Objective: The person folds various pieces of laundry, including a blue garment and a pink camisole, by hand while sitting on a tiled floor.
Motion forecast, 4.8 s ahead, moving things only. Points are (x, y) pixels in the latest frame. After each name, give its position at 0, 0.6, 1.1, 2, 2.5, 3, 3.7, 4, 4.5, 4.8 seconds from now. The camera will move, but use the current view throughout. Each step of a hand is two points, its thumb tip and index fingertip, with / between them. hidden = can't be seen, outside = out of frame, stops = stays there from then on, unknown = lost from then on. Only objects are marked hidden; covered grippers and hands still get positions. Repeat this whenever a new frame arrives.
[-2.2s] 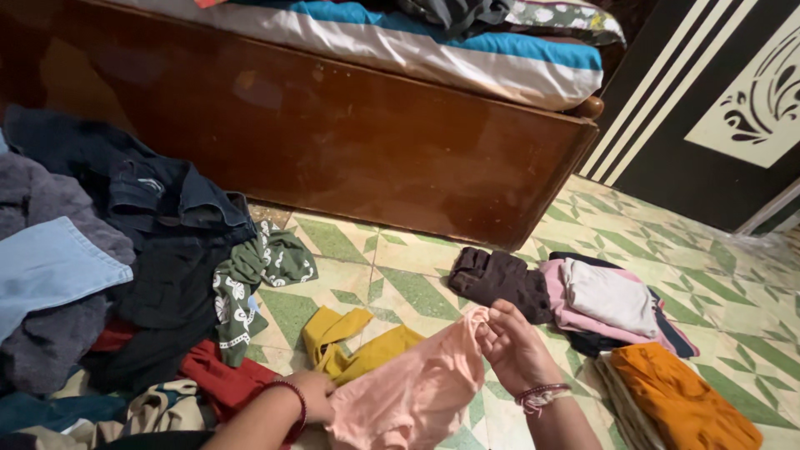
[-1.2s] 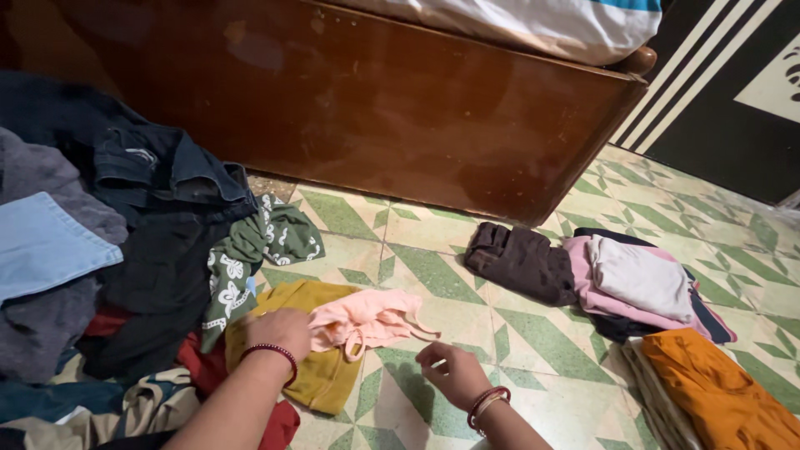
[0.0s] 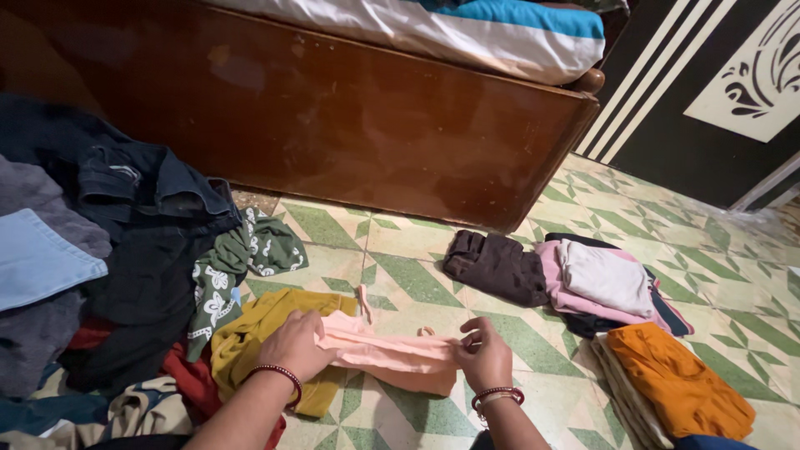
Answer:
peach-pink camisole: (394, 354) (365, 382) (386, 373) (406, 321) (413, 331) (409, 338) (385, 355) (390, 353) (388, 370) (393, 355)
left hand: (337, 352)/(318, 341) (327, 355)/(322, 352) (355, 345)/(346, 339) (372, 288)/(370, 289) (361, 278)/(371, 275) (356, 295)/(372, 285) (350, 326)/(360, 317) (334, 330)/(342, 318) (339, 345)/(345, 337) (327, 334)/(333, 320)
right hand: (454, 348)/(461, 336) (418, 396)/(426, 383) (433, 345)/(430, 339) (480, 281)/(470, 283) (450, 307)/(450, 299) (439, 327)/(439, 317) (427, 350)/(429, 342) (430, 334)/(421, 328) (455, 341)/(456, 334) (457, 329)/(449, 321)

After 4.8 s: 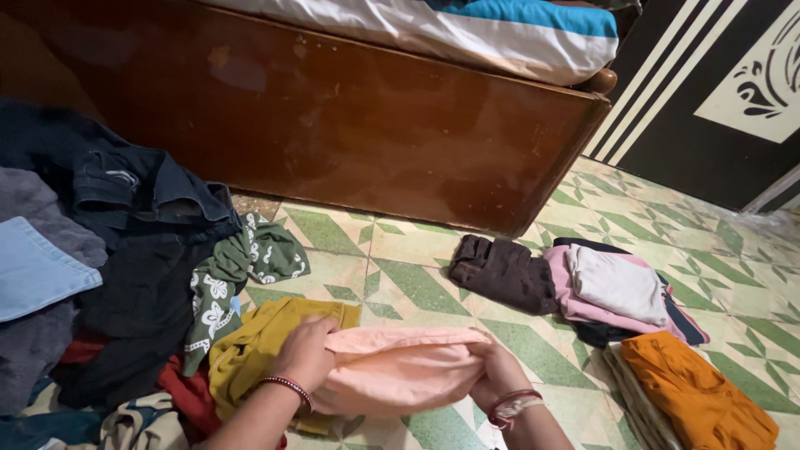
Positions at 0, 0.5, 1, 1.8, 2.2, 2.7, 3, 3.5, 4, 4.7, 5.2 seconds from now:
peach-pink camisole: (400, 369) (393, 364) (365, 365) (365, 380) (393, 356) (395, 353) (395, 355) (400, 339) (394, 286) (390, 326) (364, 350)
left hand: (332, 347)/(338, 332) (344, 341)/(355, 332) (323, 290)/(344, 300) (278, 378)/(281, 363) (313, 303)/(308, 296) (353, 396)/(342, 356) (351, 395)/(337, 366) (339, 342)/(331, 335) (321, 219)/(333, 207) (299, 320)/(307, 312) (297, 271)/(309, 278)
right hand: (467, 342)/(459, 333) (461, 340)/(449, 340) (423, 434)/(409, 420) (449, 408)/(460, 395) (471, 329)/(475, 322) (474, 377)/(476, 360) (466, 369)/(468, 356) (480, 335)/(476, 331) (513, 252)/(506, 245) (476, 337)/(474, 322) (486, 308)/(479, 310)

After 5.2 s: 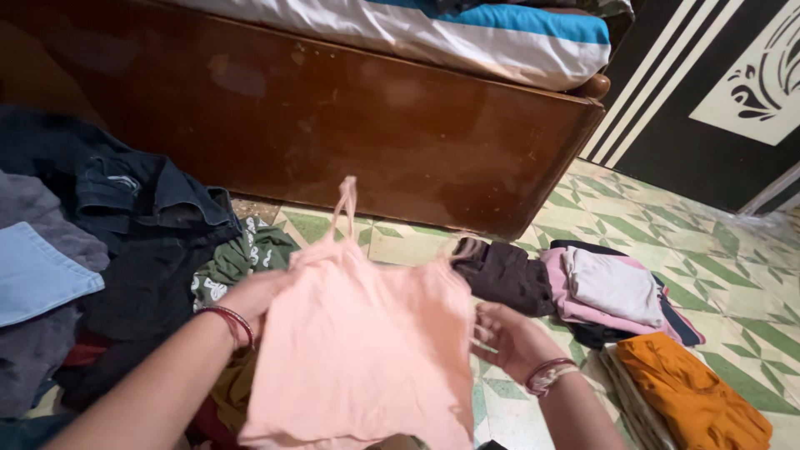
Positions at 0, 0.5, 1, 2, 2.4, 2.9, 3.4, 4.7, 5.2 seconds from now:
peach-pink camisole: (365, 350) (385, 376) (379, 383) (392, 262) (382, 344) (396, 358) (426, 364) (746, 419) outside
left hand: (297, 273)/(309, 280) (306, 335)/(299, 337) (317, 386)/(315, 384) (316, 234)/(323, 224) (313, 351)/(308, 351) (413, 304)/(429, 249) (382, 350)/(386, 315) (726, 311)/(705, 302) outside
right hand: (484, 306)/(477, 308) (425, 366)/(424, 356) (427, 382)/(426, 380) (489, 264)/(490, 253) (460, 374)/(460, 365) (414, 315)/(411, 290) (457, 321)/(460, 292) (796, 434)/(758, 379) outside

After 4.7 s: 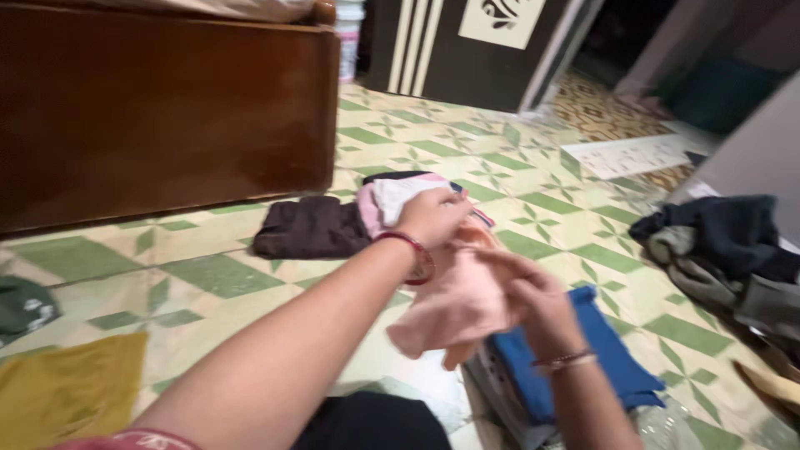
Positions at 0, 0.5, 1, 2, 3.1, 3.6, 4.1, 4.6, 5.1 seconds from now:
peach-pink camisole: (458, 300) (553, 325) (560, 351) hidden hidden hidden hidden hidden hidden
mustard yellow shorts: (69, 397) (69, 397) (69, 397) (41, 418) (217, 385) (215, 372) (210, 371) (205, 371) (198, 380)
left hand: (464, 212)/(458, 209) (531, 406)/(537, 372) (344, 334)/(347, 325) (89, 387)/(82, 395) (118, 382)/(136, 363) (150, 372)/(137, 362) (149, 386)/(153, 364) (143, 377)/(162, 364) (123, 361)/(160, 347)
right hand: (510, 295)/(485, 261) (532, 337)/(549, 314) (387, 323)/(395, 297) (77, 439)/(78, 420) (233, 338)/(220, 329) (231, 334)/(214, 322) (231, 334)/(221, 317) (245, 334)/(239, 307) (208, 356)/(205, 342)

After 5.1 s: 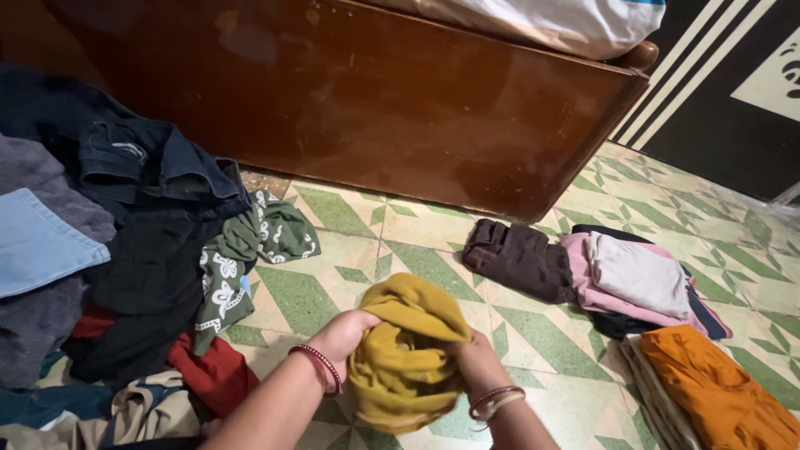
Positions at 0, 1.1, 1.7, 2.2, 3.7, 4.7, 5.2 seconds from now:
mustard yellow shorts: (406, 352) (384, 353) (404, 338) (369, 327) (408, 363) stops
left hand: (389, 318)/(412, 318) (379, 342)/(396, 320) (364, 309)/(371, 290) (365, 309)/(373, 252) (396, 324)/(405, 320) (392, 310)/(404, 314) (380, 320)/(390, 317)
right hand: (436, 341)/(429, 325) (441, 328)/(422, 340) (514, 309)/(524, 296) (384, 381)/(395, 347) (452, 316)/(444, 308) (415, 365)/(410, 347) (425, 348)/(416, 343)

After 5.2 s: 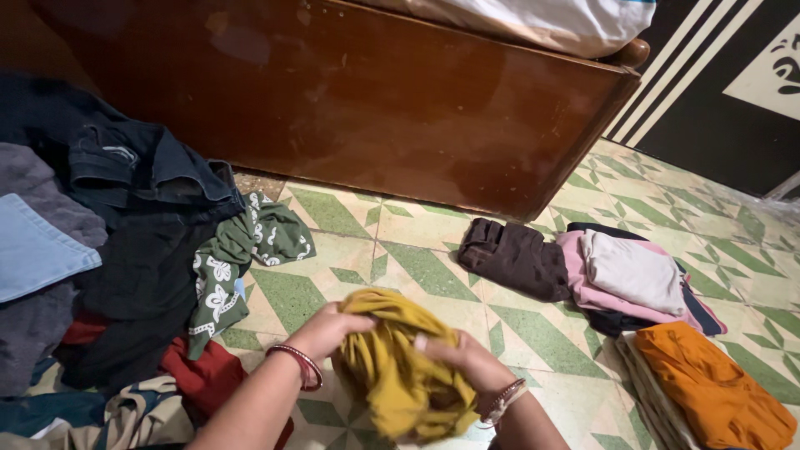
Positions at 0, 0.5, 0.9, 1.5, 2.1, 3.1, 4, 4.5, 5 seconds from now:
mustard yellow shorts: (400, 363) (391, 335) (374, 350) (398, 350) (404, 336) (393, 385) (395, 328) (436, 147) (383, 346)
left hand: (374, 320)/(384, 317) (350, 313)/(351, 291) (348, 282)/(352, 293) (346, 300)/(343, 288) (305, 300)/(303, 292) (381, 351)/(389, 326) (285, 233)/(330, 247) (340, 86)/(324, 44) (309, 316)/(292, 304)
right hand: (419, 348)/(410, 342) (414, 348)/(415, 327) (403, 342)/(409, 316) (458, 338)/(455, 310) (537, 312)/(537, 306) (416, 350)/(423, 332) (540, 287)/(512, 285) (588, 147)/(613, 142) (470, 350)/(481, 341)

